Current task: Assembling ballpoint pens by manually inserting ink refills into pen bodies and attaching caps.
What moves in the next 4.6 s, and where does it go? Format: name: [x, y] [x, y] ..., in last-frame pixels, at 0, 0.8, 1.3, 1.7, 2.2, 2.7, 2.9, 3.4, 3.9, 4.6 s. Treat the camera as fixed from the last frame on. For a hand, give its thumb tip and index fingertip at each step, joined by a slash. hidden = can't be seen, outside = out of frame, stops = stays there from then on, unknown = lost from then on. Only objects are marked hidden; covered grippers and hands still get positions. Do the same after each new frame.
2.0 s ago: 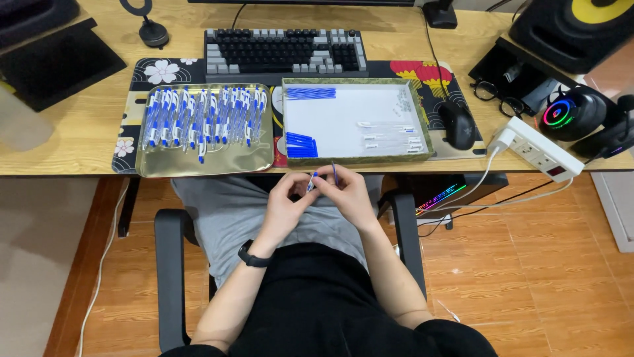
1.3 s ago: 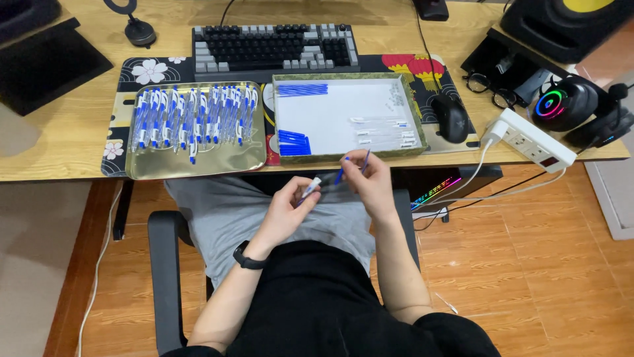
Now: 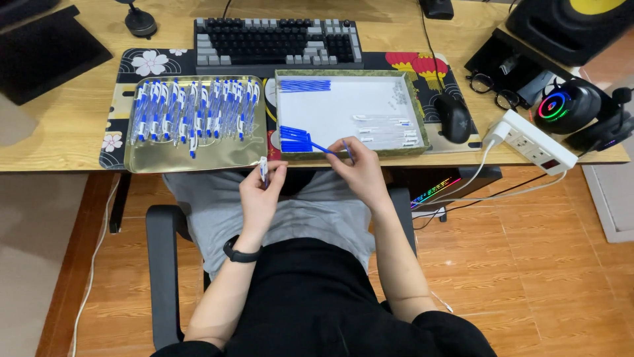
thin blue ink refill: [349, 152] [309, 148] [307, 178] [305, 198] [358, 157] [338, 139] [381, 94] [351, 98] [374, 104] [385, 80]
clear pen barrel with white clip: [265, 174] [271, 172] [270, 184] [264, 186] [319, 170] [312, 137] [352, 83] [367, 103] [378, 116] [380, 118]
blue pen plunger: [321, 149] [297, 145] hidden hidden hidden hidden hidden hidden hidden hidden
thin blue ink refill: hidden hidden hidden hidden hidden [303, 176] [310, 165] [302, 152] [313, 153] [309, 151]
left hand: [283, 169]/[286, 164] [289, 168]/[290, 163] [253, 164]/[290, 185] [234, 163]/[266, 162] [288, 187]/[298, 191] [300, 180]/[306, 185] [304, 181]/[310, 185] [297, 174]/[305, 176] [305, 176]/[311, 178] [303, 174]/[309, 177]
right hand: [329, 158]/[332, 150] [306, 150]/[304, 149] [298, 181]/[296, 178] [292, 203]/[290, 190] [327, 163]/[325, 155] [308, 144]/[306, 138] [346, 93]/[339, 81] [355, 112]/[355, 106] [367, 115]/[359, 111] [385, 93]/[386, 101]

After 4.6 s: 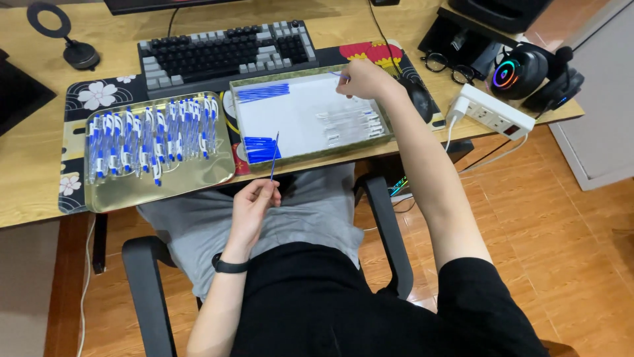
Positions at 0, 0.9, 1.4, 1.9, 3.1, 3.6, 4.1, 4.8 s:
thin blue ink refill: [338, 75] [253, 158] [256, 111] [259, 76] [310, 125] [299, 174] [302, 175] [285, 190]
thin blue ink refill: [274, 159] [234, 160] [257, 106] [256, 102] hidden hidden hidden hidden
clear pen barrel with white clip: hidden hidden hidden [204, 126] [268, 163] [278, 190] [260, 193] [248, 179]
blue pen plunger: hidden hidden hidden hidden hidden [287, 177] [264, 174] [228, 170]
left hand: [272, 183]/[279, 185] [255, 180]/[256, 167] [245, 179]/[254, 165] [240, 173]/[233, 156] [260, 178]/[257, 173] [278, 190]/[288, 188] [257, 181]/[265, 171] [246, 178]/[245, 168]
right hand: [340, 89]/[344, 96] [243, 164]/[232, 159] [276, 98]/[274, 105] [269, 81]/[281, 92] [290, 134]/[286, 126] [280, 183]/[276, 176] [299, 165]/[294, 190] [269, 186]/[259, 180]

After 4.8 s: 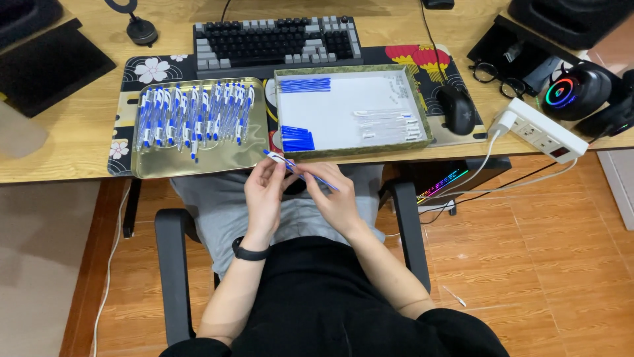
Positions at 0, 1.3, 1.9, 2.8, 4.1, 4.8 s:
thin blue ink refill: [319, 178] [323, 168] [320, 173] [337, 166] [301, 146] [305, 176]
clear pen barrel with white clip: [285, 164] [293, 177] [294, 178] [301, 181] [274, 174] [273, 169]
blue pen plunger: [266, 153] [281, 163] [282, 163] [314, 167] [294, 145] hidden
left hand: [281, 163]/[281, 153] [295, 173]/[290, 160] [296, 173]/[294, 164] [311, 180]/[300, 178] [273, 163]/[281, 157] [263, 162]/[260, 149]
right hand: [304, 173]/[296, 165] [309, 170]/[298, 166] [306, 175]/[299, 169] [313, 169]/[311, 162] [297, 149]/[295, 148] [292, 187]/[285, 175]

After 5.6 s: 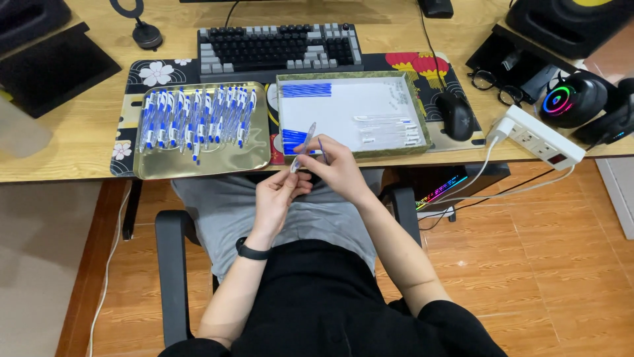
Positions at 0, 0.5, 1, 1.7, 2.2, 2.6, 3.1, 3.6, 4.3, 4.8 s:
thin blue ink refill: [323, 151] [381, 106] [384, 109] [425, 96] [397, 115] [395, 123] [380, 113] [348, 115] [388, 79] [293, 160]
clear pen barrel with white clip: [303, 148] [362, 93] [379, 107] [397, 122] [384, 133] [386, 137] hidden hidden hidden hidden
thin blue ink refill: hidden [301, 156] [288, 143] [283, 141] [278, 139] [288, 143] [298, 150] [308, 153] [299, 145] [281, 150]
left hand: [295, 173]/[300, 164] [295, 174]/[301, 166] [288, 169]/[291, 160] [283, 165]/[287, 162] [278, 163]/[285, 160] [285, 165]/[292, 163] [294, 170]/[301, 167] [301, 173]/[307, 173] [293, 168]/[301, 167] [293, 172]/[296, 167]
right hand: [298, 157]/[295, 149] [350, 102]/[344, 92] [385, 123]/[384, 121] [404, 99]/[391, 101] [392, 134]/[393, 127] [392, 142]/[394, 134] [380, 121]/[379, 117] [319, 123]/[315, 121] [388, 90]/[391, 89] [291, 165]/[281, 160]

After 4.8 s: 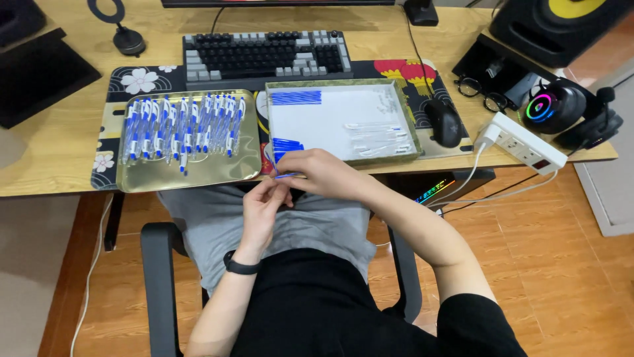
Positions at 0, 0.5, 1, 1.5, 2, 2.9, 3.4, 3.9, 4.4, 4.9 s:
thin blue ink refill: [286, 176] hidden hidden hidden [326, 76] [326, 71] [336, 64] [351, 124] [365, 151] [350, 160]
thin blue ink refill: [273, 165] [294, 113] [286, 106] hidden hidden hidden hidden hidden hidden hidden
clear pen barrel with white clip: hidden hidden hidden hidden hidden [230, 128] [230, 128] [234, 131] [238, 134] [243, 137]
left hand: [286, 185]/[288, 180] [276, 180]/[285, 174] [274, 179]/[284, 174] [268, 176]/[280, 173] [268, 177]/[279, 174] [269, 177]/[281, 174] [266, 175]/[276, 173] [240, 142]/[233, 135] [238, 145]/[228, 147] [240, 150]/[237, 149]
right hand: [284, 181]/[274, 175] [310, 116]/[310, 111] [299, 104]/[299, 102] [309, 96]/[310, 93] [325, 84]/[322, 96] [325, 81]/[318, 90] [332, 74]/[324, 82] [347, 131]/[329, 140] [356, 157]/[338, 163] [341, 165]/[325, 167]

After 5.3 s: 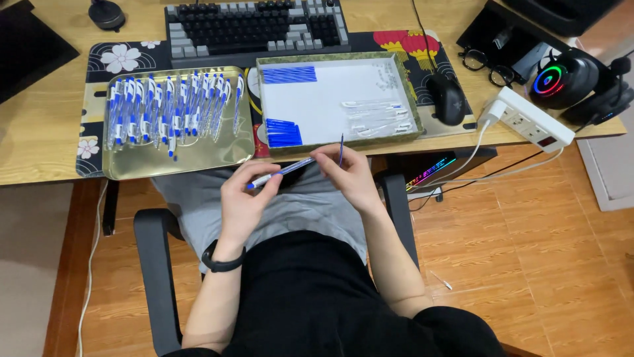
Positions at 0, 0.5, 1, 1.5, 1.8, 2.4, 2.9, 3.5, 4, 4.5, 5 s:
thin blue ink refill: [341, 150] [336, 149] [328, 167] [312, 185] [309, 183] [323, 170] [323, 153] [326, 163] [348, 164] [316, 131] [287, 140]
clear pen barrel with white clip: [283, 171] [270, 167] [284, 179] [275, 166] [274, 164] [284, 172] [293, 176] [291, 176] [301, 175] [299, 173] [267, 161]
blue pen plunger: [251, 185] [261, 166] [269, 150] [257, 153] [255, 152] [273, 160] [294, 162] [298, 165] [314, 162] [287, 129] hidden
left hand: [283, 176]/[280, 168] [266, 161]/[283, 174] [276, 165]/[280, 154] [271, 164]/[271, 152] [278, 166]/[269, 150] [289, 175]/[284, 161] [299, 177]/[290, 168] [299, 177]/[288, 176] [304, 182]/[300, 172] [302, 178]/[301, 168] [271, 166]/[268, 156]
right hand: [317, 155]/[312, 152] [322, 153]/[301, 158] [307, 162]/[298, 154] [288, 174]/[282, 169] [288, 172]/[282, 167] [297, 168]/[289, 167] [314, 163]/[298, 160] [297, 172]/[297, 163] [320, 157]/[317, 154] [299, 132]/[295, 126] [280, 147]/[274, 143]

